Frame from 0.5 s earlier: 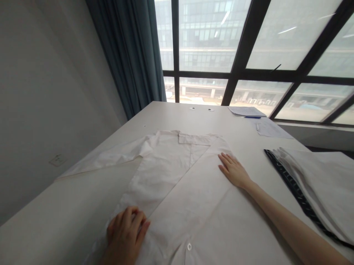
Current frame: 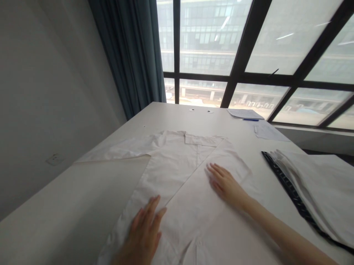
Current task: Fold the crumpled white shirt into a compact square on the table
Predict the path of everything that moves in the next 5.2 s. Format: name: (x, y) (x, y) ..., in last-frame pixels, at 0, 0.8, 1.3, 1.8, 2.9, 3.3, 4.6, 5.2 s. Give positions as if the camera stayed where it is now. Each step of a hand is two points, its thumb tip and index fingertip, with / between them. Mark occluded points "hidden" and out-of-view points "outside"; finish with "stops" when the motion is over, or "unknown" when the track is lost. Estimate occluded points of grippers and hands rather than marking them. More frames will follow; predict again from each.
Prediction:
white shirt: (191, 191) (191, 191) (191, 191) (191, 191) (191, 191) (192, 209) stops
left hand: (154, 224)/(166, 212) (186, 241)/(198, 229) (185, 241)/(198, 231) (184, 241)/(198, 233) (176, 249)/(199, 231) outside/(188, 233) outside outside/(174, 257)
right hand: (214, 180)/(208, 169) (207, 171)/(205, 160) (219, 152)/(220, 145) (223, 146)/(222, 142) (230, 169)/(225, 161) (206, 253)/(191, 247) outside/(181, 260) (200, 240)/(195, 242)

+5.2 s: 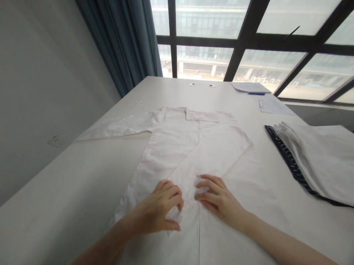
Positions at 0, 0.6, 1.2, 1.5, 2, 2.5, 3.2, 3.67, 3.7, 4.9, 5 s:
left hand: (180, 232)/(180, 211) (177, 211)/(181, 207) (175, 208)/(180, 210) (178, 212)/(178, 211) (170, 213)/(176, 215) (180, 209)/(180, 211) (178, 211)/(196, 201) stops
right hand: (202, 199)/(198, 201) (202, 197)/(199, 194) (202, 199)/(197, 199) (197, 214)/(189, 212) (200, 215)/(186, 213) (204, 203)/(194, 203) (205, 195)/(194, 180) (200, 163)/(194, 150) (201, 161)/(196, 148) (221, 124)/(223, 119) (222, 123)/(224, 117)

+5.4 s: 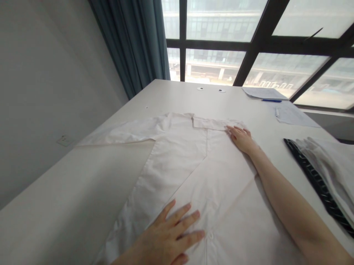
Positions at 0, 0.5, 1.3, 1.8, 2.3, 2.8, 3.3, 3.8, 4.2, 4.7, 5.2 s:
left hand: (180, 246)/(204, 234) (179, 249)/(204, 236) (175, 247)/(203, 234) (180, 240)/(201, 225) (181, 241)/(201, 223) (182, 244)/(200, 221) (181, 244)/(200, 222) (141, 161)/(147, 152) (104, 138)/(110, 135) (149, 127)/(146, 115) (179, 155)/(188, 146)
right hand: (232, 134)/(226, 127) (231, 132)/(229, 124) (227, 135)/(224, 128) (228, 135)/(223, 132) (220, 146)/(215, 138) (230, 161)/(227, 148) (243, 149)/(240, 141) (237, 169)/(229, 160) (236, 168)/(229, 160) stops

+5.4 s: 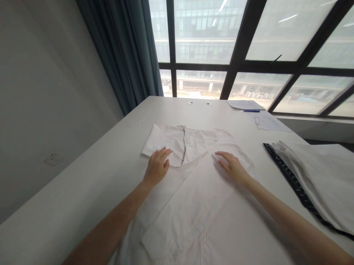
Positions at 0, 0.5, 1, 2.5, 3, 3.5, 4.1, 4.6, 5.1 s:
left hand: (166, 160)/(173, 152) (150, 157)/(149, 140) (153, 155)/(156, 144) (156, 155)/(163, 151) (179, 158)/(182, 151) (181, 142)/(176, 134) (179, 134)/(173, 128) (185, 159)/(182, 147) (171, 155)/(167, 145)
right hand: (218, 161)/(214, 155) (202, 140)/(202, 139) (257, 176)/(255, 178) (256, 221)/(247, 201) (236, 199)/(227, 191) (214, 211)/(203, 194) (213, 211)/(203, 193) (211, 215)/(202, 192) (217, 232)/(205, 204)

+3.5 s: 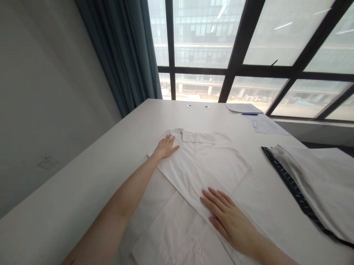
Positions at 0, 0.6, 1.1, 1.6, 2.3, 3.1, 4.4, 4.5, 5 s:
left hand: (178, 145)/(174, 137) (177, 137)/(171, 130) (182, 162)/(179, 150) (168, 159)/(165, 148) (198, 201)/(205, 185) (178, 172)/(180, 160) (183, 154)/(180, 143) (182, 150)/(178, 140) (181, 145)/(172, 134)
right hand: (211, 219)/(200, 200) (210, 219)/(199, 199) (208, 223)/(199, 198) (214, 241)/(201, 211) (214, 201)/(208, 186) (210, 214)/(199, 198) unknown

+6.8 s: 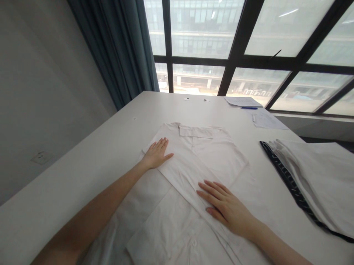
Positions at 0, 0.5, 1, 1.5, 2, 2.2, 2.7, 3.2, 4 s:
left hand: (172, 153)/(168, 141) (165, 148)/(162, 139) (150, 144)/(148, 141) (147, 143)/(148, 142) (192, 174)/(193, 161) (195, 179)/(195, 163) (190, 172)/(192, 159) (183, 164)/(186, 154) (187, 173)/(195, 164)
right hand: (208, 210)/(197, 193) (214, 199)/(203, 189) (225, 181)/(220, 172) stops

